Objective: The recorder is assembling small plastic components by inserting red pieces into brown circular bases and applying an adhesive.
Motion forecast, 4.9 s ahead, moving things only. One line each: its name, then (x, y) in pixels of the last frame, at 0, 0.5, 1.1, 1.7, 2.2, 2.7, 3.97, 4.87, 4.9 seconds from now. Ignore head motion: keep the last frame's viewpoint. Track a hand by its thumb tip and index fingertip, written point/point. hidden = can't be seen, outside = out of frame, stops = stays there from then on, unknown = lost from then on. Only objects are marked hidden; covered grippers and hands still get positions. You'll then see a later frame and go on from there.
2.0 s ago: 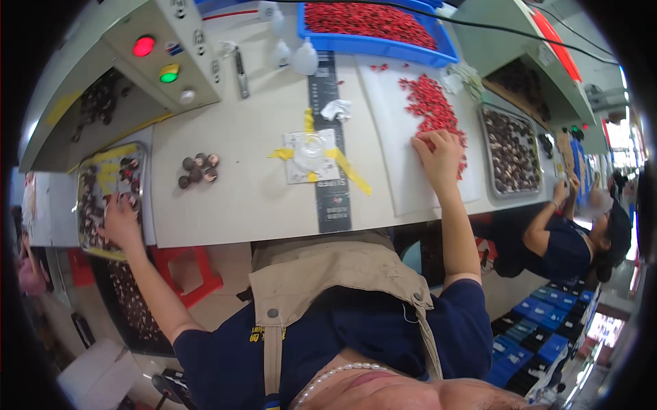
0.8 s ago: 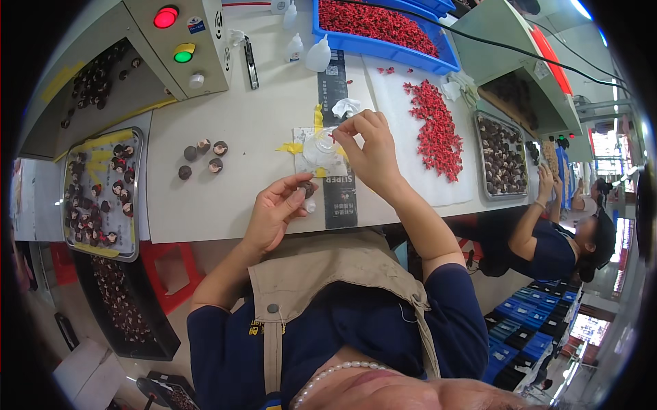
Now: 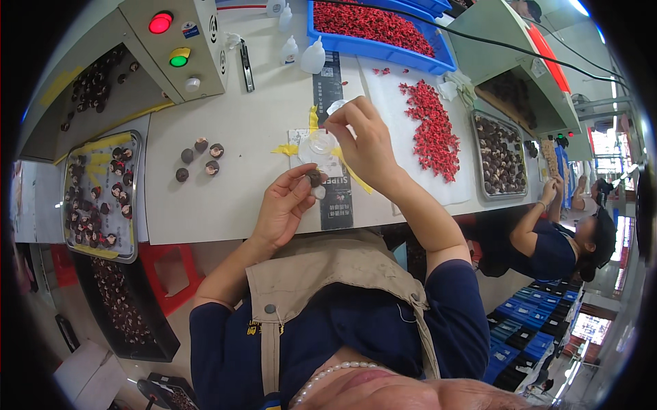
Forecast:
brown round plastic base: (313, 177) (317, 177) (323, 177) (312, 187) (112, 171) hidden hidden hidden hidden
brown round plastic base: (188, 156) (188, 156) (188, 156) (188, 156) (188, 156) (183, 156) (197, 192) (220, 177) (221, 176)
small red plastic piece: (326, 131) (331, 172) (342, 178) (335, 192) hidden hidden hidden hidden hidden
left hand: (306, 183)/(312, 165) (316, 181)/(320, 163) (330, 184)/(330, 166) (330, 200)/(332, 181) (113, 173)/(105, 167) (189, 154)/(184, 142) (203, 174)/(202, 160) (233, 168)/(227, 152) (234, 168)/(228, 151)
right hand: (333, 124)/(337, 124) (337, 167)/(339, 165) (350, 172)/(355, 173) (378, 182)/(380, 179) (416, 146)/(421, 144) (396, 153)/(396, 148) (369, 153)/(367, 147) stops

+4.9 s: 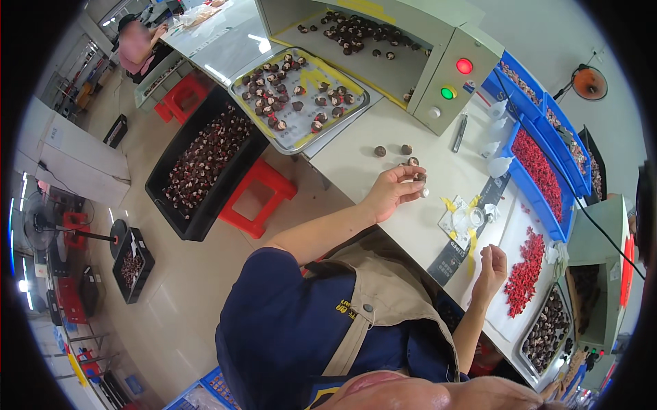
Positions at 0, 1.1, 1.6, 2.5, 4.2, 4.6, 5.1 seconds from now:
brown round plastic base: (420, 177) (452, 163) (446, 178) (435, 219) (447, 228) (449, 226) (466, 228)
left hand: (419, 183)/(422, 170) (429, 161)/(439, 150) (433, 173)/(441, 166) (431, 217)/(439, 213) (438, 232)/(446, 229) (440, 230)/(449, 226) (452, 230)/(461, 225)
right hand: (488, 249)/(488, 246) (490, 252)/(492, 249) (492, 251)/(493, 248) (492, 252)/(492, 250) (484, 220)/(487, 222) (482, 220)/(485, 221) (488, 222)/(490, 224)

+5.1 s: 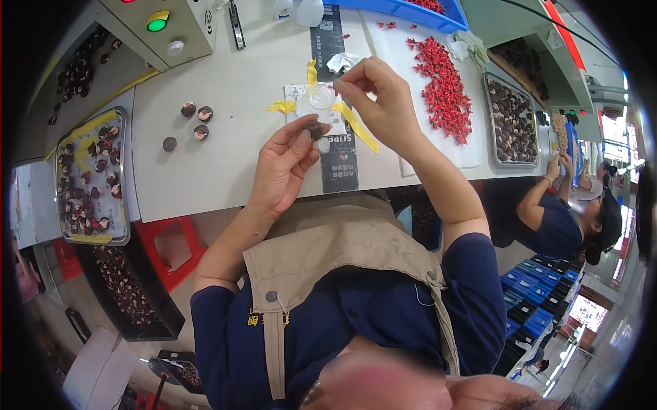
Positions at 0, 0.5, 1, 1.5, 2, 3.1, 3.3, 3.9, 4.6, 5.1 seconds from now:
brown round plastic base: (313, 131) (324, 133) (334, 134) (359, 137) (358, 147) hidden hidden hidden hidden hidden
brown round plastic base: (188, 109) (188, 109) (188, 109) (188, 109) (188, 109) (188, 109) (179, 92) (289, 141) (286, 152) (287, 153)
small red plastic piece: (332, 87) (330, 130) (345, 133) (367, 138) hidden hidden hidden hidden hidden hidden
small red plastic piece: hidden hidden hidden hidden hidden hidden (417, 103) (376, 111) (337, 90) (329, 88)
left hand: (306, 136)/(314, 117) (318, 139)/(322, 119) (334, 143)/(332, 121) (357, 146)/(358, 126) (348, 144)/(355, 137) (187, 115)/(187, 93) (190, 99)/(184, 82) (279, 140)/(282, 127) (279, 154)/(285, 141) (281, 153)/(287, 139)
right hand: (342, 87)/(348, 87) (338, 127)/(342, 125) (356, 128)/(362, 127) (371, 135)/(378, 137) (367, 137)/(373, 137) (427, 102)/(427, 99) (422, 108)/(422, 100) (383, 104)/(379, 102) (338, 85)/(348, 85) (336, 88)/(340, 85)

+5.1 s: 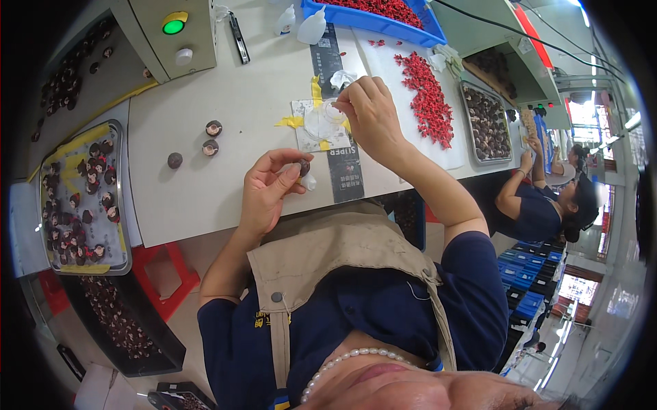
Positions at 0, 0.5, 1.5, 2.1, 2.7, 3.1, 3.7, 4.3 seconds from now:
brown round plastic base: (303, 167) (320, 150) (353, 153) (360, 157) (389, 161) (282, 148) hidden hidden
brown round plastic base: (174, 160) (174, 160) (174, 160) (174, 160) (174, 160) (174, 160) (174, 160) (265, 154)
small red plastic piece: (334, 105) (340, 97) (353, 152) (358, 157) (366, 161) hidden hidden hidden
left hand: (295, 167)/(299, 154) (311, 155)/(314, 137) (344, 162)/(337, 142) (350, 165)/(347, 146) (364, 152)/(376, 152) (256, 151)/(260, 132) (101, 176)/(90, 169) (262, 160)/(260, 140)
right hand: (340, 104)/(345, 102) (345, 93)/(353, 93) (358, 146)/(361, 145) (360, 152)/(366, 153) (364, 174)/(381, 151) (404, 144)/(410, 138) (420, 123)/(422, 120) (373, 105)/(371, 102)

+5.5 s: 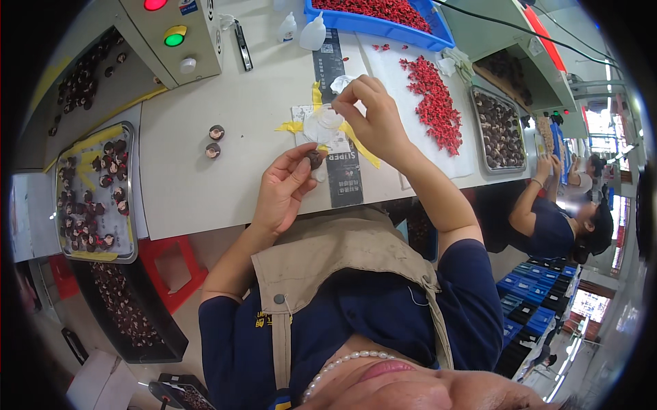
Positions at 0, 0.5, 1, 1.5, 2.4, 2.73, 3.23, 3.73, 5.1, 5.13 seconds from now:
brown round plastic base: (313, 159) (335, 151) (343, 154) (349, 153) (110, 176) hidden hidden hidden hidden hidden
brown round plastic base: (217, 132) (217, 132) (217, 132) (217, 132) (217, 132) (217, 132) (281, 132) (314, 154) (321, 149) (323, 150)
small red plastic piece: (335, 111) (342, 147) (349, 156) (352, 157) hidden hidden hidden hidden hidden hidden
small red plastic piece: hidden hidden hidden hidden hidden hidden (399, 124) (360, 118) (339, 131) (339, 138)
left hand: (306, 162)/(314, 146) (327, 159)/(328, 139) (341, 162)/(336, 142) (344, 165)/(340, 142) (117, 180)/(109, 174) (176, 133)/(169, 123) (271, 136)/(276, 116) (302, 156)/(309, 140) (317, 154)/(320, 137) (317, 154)/(320, 137)
right hand: (340, 105)/(346, 103) (347, 143)/(353, 142) (356, 151)/(360, 147) (357, 151)/(368, 154) (432, 134)/(434, 129) (424, 129)/(424, 124) (409, 124)/(401, 119) (367, 116)/(369, 117) (343, 124)/(346, 123) (342, 133)/(346, 132)

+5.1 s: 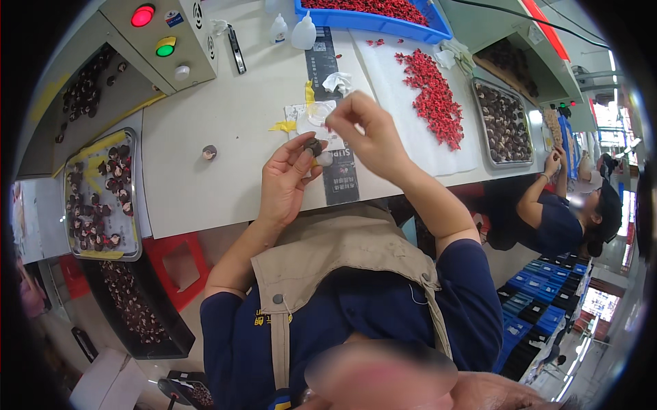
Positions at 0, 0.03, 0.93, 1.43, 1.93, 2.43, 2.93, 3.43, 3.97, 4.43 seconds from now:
brown round plastic base: (312, 148) (314, 148) (328, 152) (338, 154) (343, 156) (352, 157) (357, 160) (337, 153) (342, 153) (351, 156)
small red plastic piece: (328, 128) (329, 136) (335, 154) (346, 155) (349, 155) (341, 156) (335, 153) (328, 149) (335, 151) (341, 153)
crumpled white tissue: (337, 82) (337, 82) (337, 82) (337, 82) (337, 82) (337, 82) (337, 82) (331, 85) (352, 152) (375, 146)
left hand: (309, 153)/(313, 135) (309, 153)/(313, 135) (329, 161)/(325, 140) (338, 164)/(334, 139) (343, 166)/(339, 146) (329, 145)/(354, 144) (343, 153)/(359, 149) (321, 150)/(337, 140) (338, 152)/(341, 139) (340, 152)/(349, 144)
right hand: (333, 121)/(336, 120) (332, 130)/(336, 129) (342, 147)/(344, 143) (352, 147)/(358, 150) (356, 155)/(357, 154) (349, 171)/(361, 145) (351, 174)/(360, 149) (337, 81)/(338, 72) (360, 155)/(357, 142) (376, 141)/(368, 141)

